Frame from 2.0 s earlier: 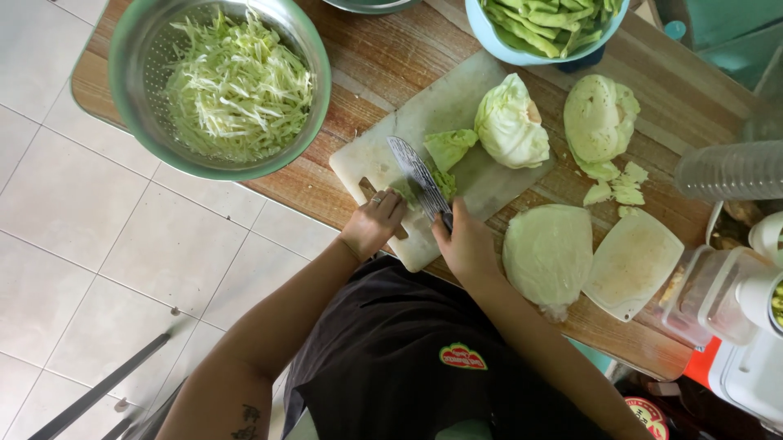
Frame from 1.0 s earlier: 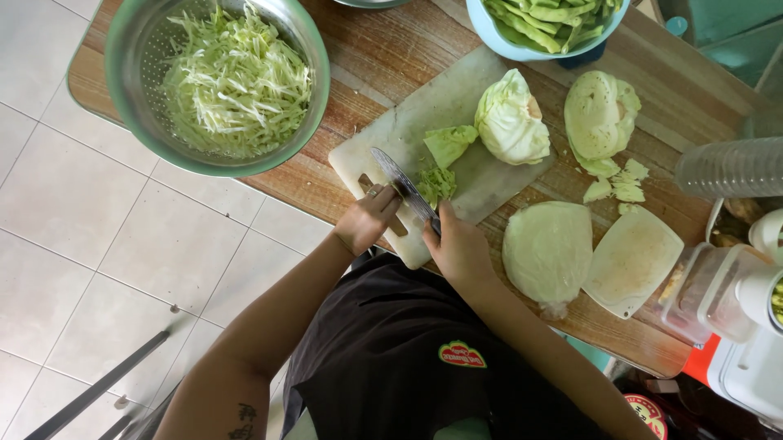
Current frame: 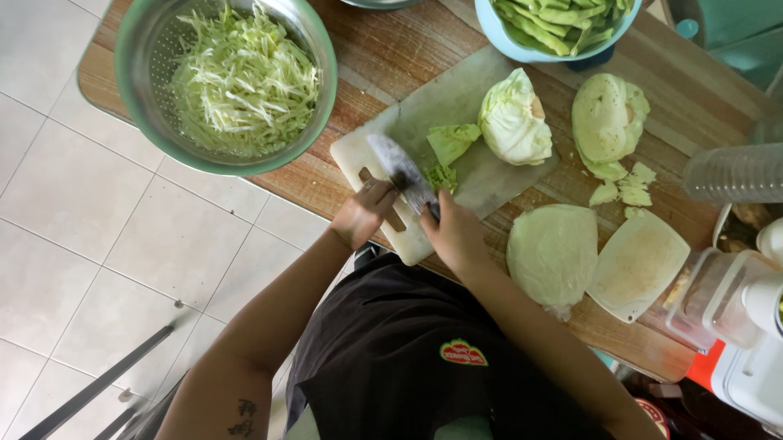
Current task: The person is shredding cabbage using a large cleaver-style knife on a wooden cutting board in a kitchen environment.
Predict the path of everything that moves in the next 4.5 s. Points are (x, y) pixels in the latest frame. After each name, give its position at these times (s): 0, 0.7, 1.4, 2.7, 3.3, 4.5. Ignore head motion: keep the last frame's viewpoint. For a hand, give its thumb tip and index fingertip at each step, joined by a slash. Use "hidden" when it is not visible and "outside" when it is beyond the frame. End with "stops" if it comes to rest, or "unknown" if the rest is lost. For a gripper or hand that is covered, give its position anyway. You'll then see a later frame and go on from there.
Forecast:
large kitchen knife: (406, 177) (402, 186) (408, 187) (409, 178) (425, 197) (401, 179)
small cabbage leaf piece: (399, 185) (395, 188) (396, 189) (379, 179) hidden hidden
left hand: (395, 196)/(396, 194) (394, 196)/(393, 196) (389, 196)/(390, 193) (371, 180)/(372, 173) (354, 153)/(353, 139) (383, 178)/(379, 177)
right hand: (424, 210)/(438, 211) (427, 216)/(436, 213) (432, 214)/(441, 213) (424, 209)/(443, 210) (441, 229)/(458, 229) (418, 209)/(429, 201)

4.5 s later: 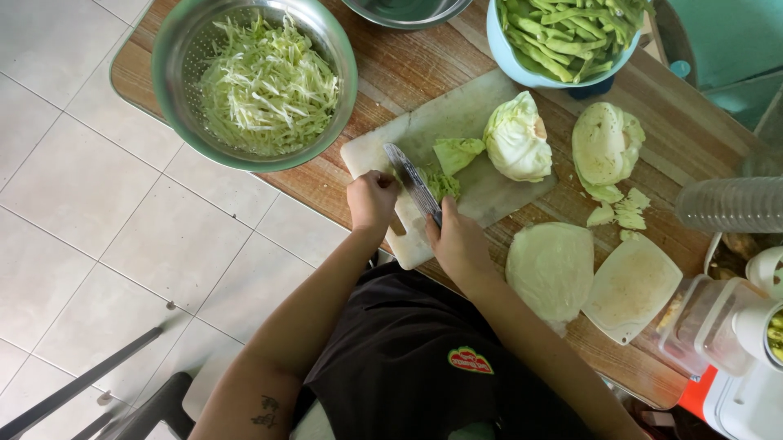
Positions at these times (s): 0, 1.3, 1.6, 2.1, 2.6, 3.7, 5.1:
large kitchen knife: (417, 187) (483, 199) (493, 217) (431, 212) (448, 237) (477, 197) (456, 187)
green cabbage leaf wedge: (456, 153) (456, 153) (463, 148) (457, 132) (405, 112) (421, 180) (425, 195)
small pile of cabbage shreds: (440, 186) (461, 189) (476, 175) (476, 175) (476, 175) (459, 155) (459, 173)
left hand: (399, 186)/(394, 185) (461, 238)/(439, 154) (448, 157)/(458, 115) (459, 136)/(467, 112) (409, 114)/(400, 93) (411, 185)/(415, 184) (425, 203)/(421, 196)
right hand: (432, 216)/(443, 210) (501, 231)/(512, 231) (510, 245)/(520, 253) (446, 233)/(461, 235) (478, 254)/(494, 260) (491, 217)/(504, 232) (470, 217)/(479, 219)

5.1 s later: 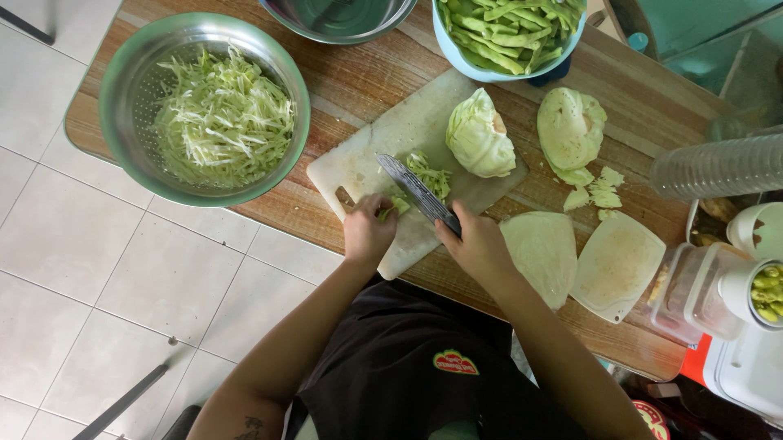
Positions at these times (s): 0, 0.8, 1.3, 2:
large kitchen knife: (421, 196) (401, 197) (401, 198) (393, 196)
right hand: (439, 224)/(449, 224) (425, 221)/(432, 207) (427, 223)/(434, 206) (422, 219)/(428, 214)

